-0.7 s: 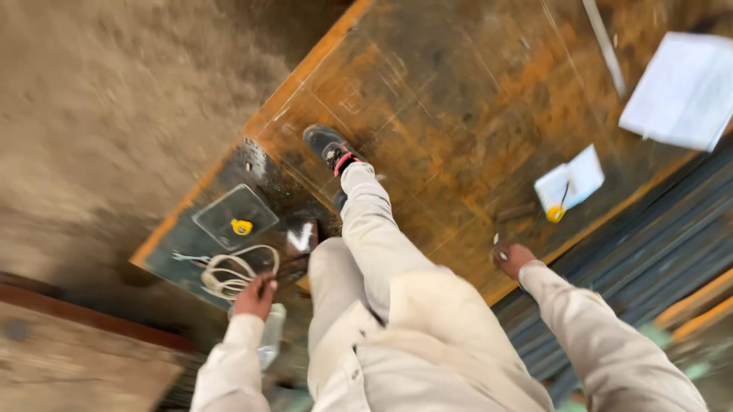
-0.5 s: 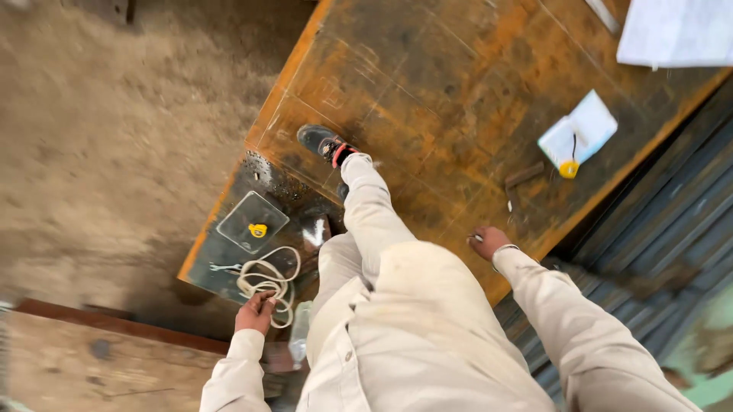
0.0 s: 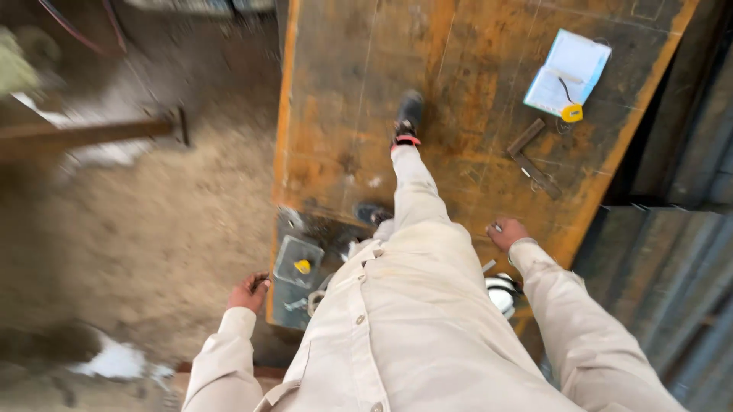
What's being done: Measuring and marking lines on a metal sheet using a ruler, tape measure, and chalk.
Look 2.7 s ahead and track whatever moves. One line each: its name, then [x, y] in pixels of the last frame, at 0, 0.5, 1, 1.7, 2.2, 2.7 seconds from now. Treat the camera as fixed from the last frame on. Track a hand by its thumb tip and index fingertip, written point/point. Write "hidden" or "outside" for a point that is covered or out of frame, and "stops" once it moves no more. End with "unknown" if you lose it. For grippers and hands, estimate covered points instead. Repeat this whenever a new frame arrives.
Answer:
small white chalk piece: [497, 228] [520, 145] [535, 180] hidden hidden hidden
left hand: [266, 282]/[265, 272] [246, 188]/[247, 180] [229, 5]/[237, 0] outside outside outside
right hand: [486, 230]/[490, 229] [513, 144]/[507, 147] [524, 168]/[522, 172] [396, 83]/[393, 93] unknown

